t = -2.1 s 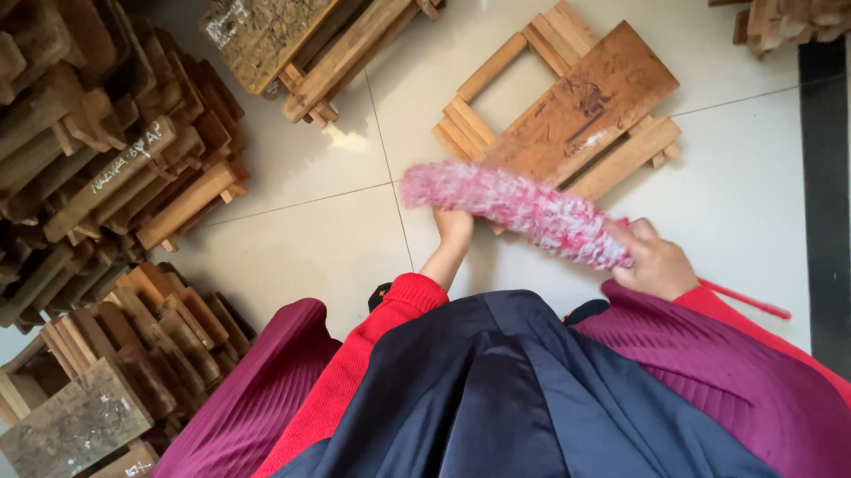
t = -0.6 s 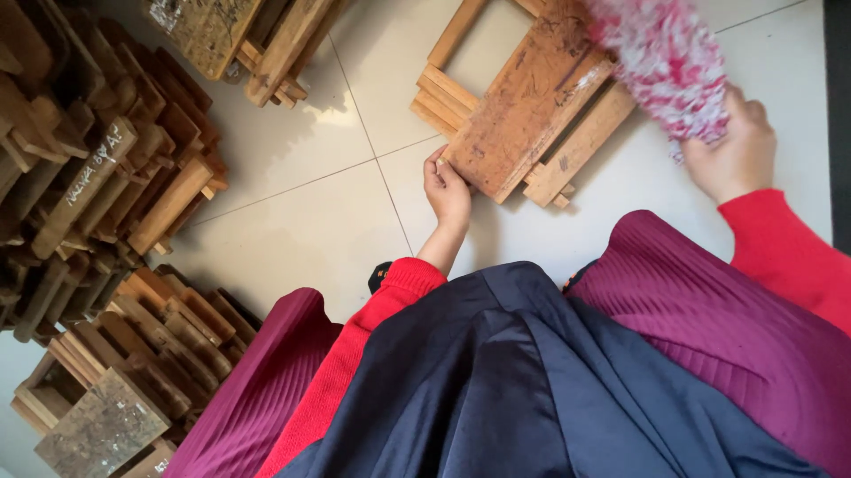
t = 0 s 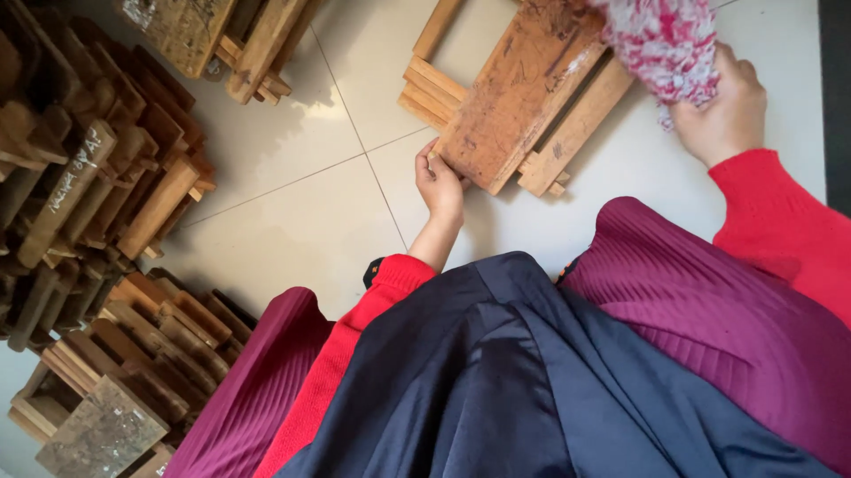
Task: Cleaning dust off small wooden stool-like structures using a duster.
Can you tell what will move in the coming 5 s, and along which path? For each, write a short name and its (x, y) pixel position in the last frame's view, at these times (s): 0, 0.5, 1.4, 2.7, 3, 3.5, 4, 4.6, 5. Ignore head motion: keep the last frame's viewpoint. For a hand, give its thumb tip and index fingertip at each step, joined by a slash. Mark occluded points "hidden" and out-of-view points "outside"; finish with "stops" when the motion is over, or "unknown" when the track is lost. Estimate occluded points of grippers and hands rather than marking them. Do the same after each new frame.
pink and white fluffy duster with red handle: (669, 46) (553, 88) (615, 66) (522, 134) (628, 66) (531, 109) (506, 163) (508, 160) (665, 65)
reddish-brown folding wooden stool with white doodles: (521, 88) (520, 97) (520, 88) (535, 71) (514, 90) (527, 66) (522, 75) (524, 74) (517, 88)
right hand: (663, 104)/(685, 70) (628, 153)/(644, 105) (646, 137)/(657, 100) (605, 184)/(611, 144) (653, 130)/(673, 92) (612, 170)/(620, 126) (602, 195)/(593, 149) (595, 194)/(590, 149) (655, 120)/(668, 94)

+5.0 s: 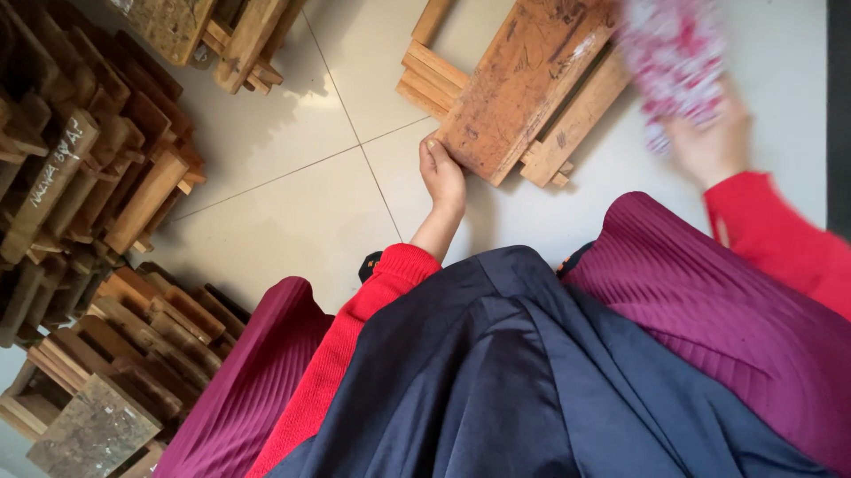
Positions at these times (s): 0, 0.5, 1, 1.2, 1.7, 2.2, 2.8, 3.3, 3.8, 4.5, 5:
pink and white fluffy duster with red handle: (674, 60) (676, 52) (557, 82) (681, 57) (638, 61) (534, 117) (524, 133) (524, 125) (633, 70) (634, 75) (680, 59)
reddish-brown folding wooden stool with white doodles: (521, 82) (521, 82) (513, 101) (521, 82) (519, 85) (538, 59) (535, 64) (537, 61) (518, 84) stops
left hand: (432, 140)/(445, 133) (431, 140)/(445, 132) (430, 140)/(444, 133) (432, 140)/(446, 134) (431, 142)/(445, 134) (413, 144)/(440, 135) (420, 145)/(439, 138) (419, 142)/(439, 134) (422, 140)/(445, 137) (438, 129)/(450, 135) (437, 131)/(451, 137)
right hand: (662, 116)/(676, 90) (672, 104)/(693, 85) (629, 149)/(646, 110) (671, 104)/(688, 81) (661, 123)/(681, 88) (623, 172)/(628, 126) (621, 181)/(616, 130) (619, 172)/(624, 130) (652, 133)/(665, 109) (652, 139)/(668, 111) (662, 108)/(689, 85)

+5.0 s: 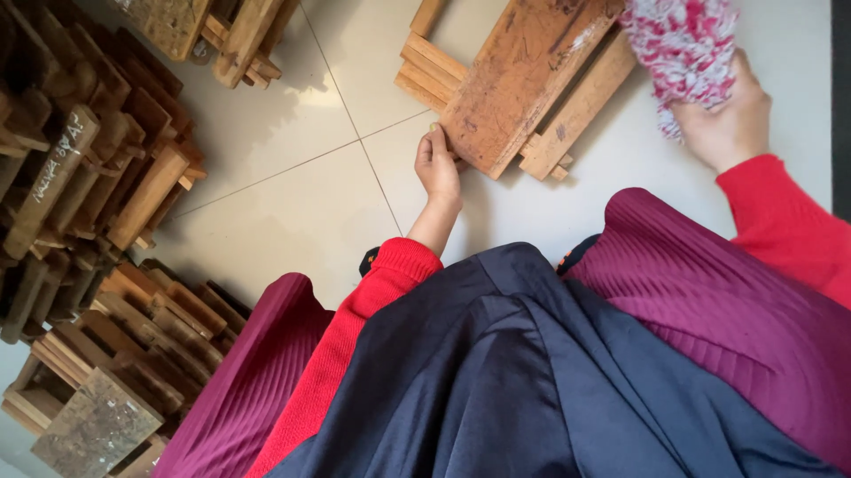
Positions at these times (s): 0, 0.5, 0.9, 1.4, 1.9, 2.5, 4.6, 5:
pink and white fluffy duster with red handle: (681, 48) (654, 51) (508, 150) (620, 67) (692, 47) (674, 50) (771, 41) (771, 41)
left hand: (434, 125)/(449, 131) (428, 131)/(450, 133) (423, 139)/(443, 133) (418, 137)/(443, 130) (418, 133)/(445, 128) (422, 132)/(448, 130) (432, 134)/(443, 138) (408, 161)/(422, 164)
right hand: (663, 98)/(690, 75) (668, 105)/(690, 70) (602, 185)/(599, 140) (637, 140)/(652, 106) (677, 96)/(703, 66) (666, 92)/(691, 67) (642, 4)/(651, 0) (617, 13)/outside

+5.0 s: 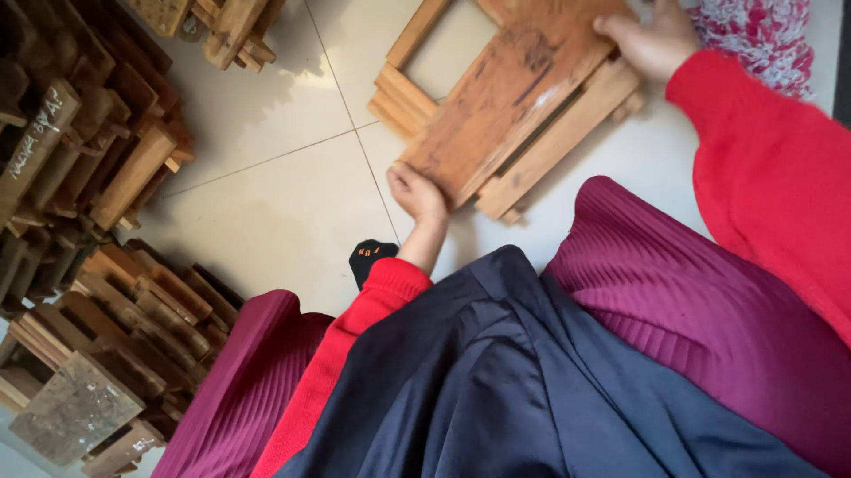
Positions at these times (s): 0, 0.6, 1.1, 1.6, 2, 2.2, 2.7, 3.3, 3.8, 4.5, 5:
pink and white fluffy duster with red handle: (758, 37) (758, 37) (758, 37) (758, 37) (758, 37) (709, 58) (731, 56) (691, 53) (465, 132) (469, 131) (546, 80)
reddish-brown folding wooden stool with white doodles: (512, 96) (551, 90) (620, 52) (517, 80) (501, 84) (494, 82) (494, 82) (499, 84) (506, 70) (512, 67) (491, 84)
left hand: (397, 163)/(412, 167) (434, 160)/(439, 155) (469, 135)/(479, 114) (448, 137)/(454, 123) (434, 145)/(434, 136) (426, 139)/(422, 131) (428, 139)/(410, 134) (438, 140)/(423, 138) (388, 146)/(421, 129) (422, 140)/(434, 129) (425, 142)/(424, 130)
right hand: (604, 29)/(631, 2) (660, 33)/(670, 13) (642, 89)/(653, 41) (513, 171)/(504, 153) (577, 141)/(592, 82) (685, 101)/(753, 32) (728, 95)/(774, 45) (716, 76)/(728, 39) (574, 190)/(541, 156) (569, 167)/(551, 132) (595, 148)/(598, 107)

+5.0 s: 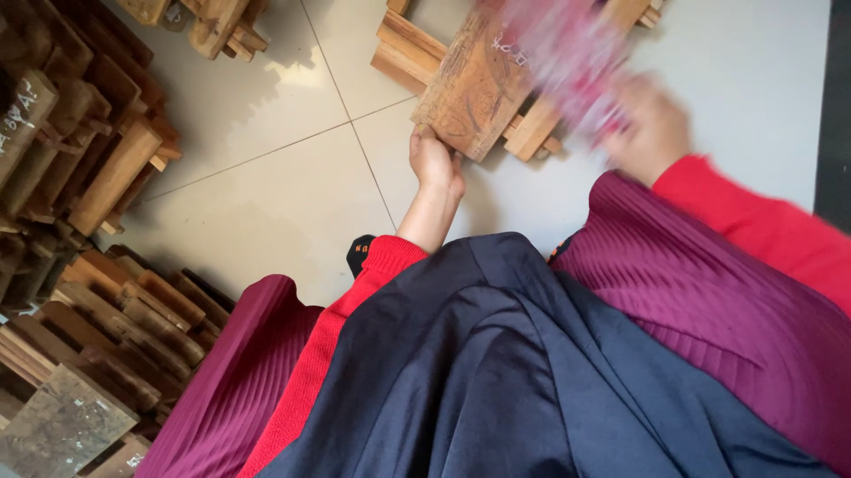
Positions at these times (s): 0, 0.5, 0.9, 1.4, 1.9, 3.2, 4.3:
pink and white fluffy duster with red handle: (565, 56) (656, 37) (513, 73) (478, 131) (608, 33) (569, 51) outside
reddish-brown folding wooden stool with white doodles: (495, 66) (501, 66) (490, 90) (505, 54) (500, 61) (496, 66) (509, 52)
left hand: (428, 128)/(426, 116) (427, 133)/(428, 119) (425, 130)/(428, 117) (426, 123)/(428, 116) (425, 130)/(430, 117) (423, 130)/(433, 118) (435, 132)/(443, 130)
right hand: (607, 129)/(612, 85) (676, 76)/(687, 20) (608, 132)/(591, 90) (583, 166)/(554, 129) (632, 91)/(632, 41) (617, 112)/(612, 80) outside

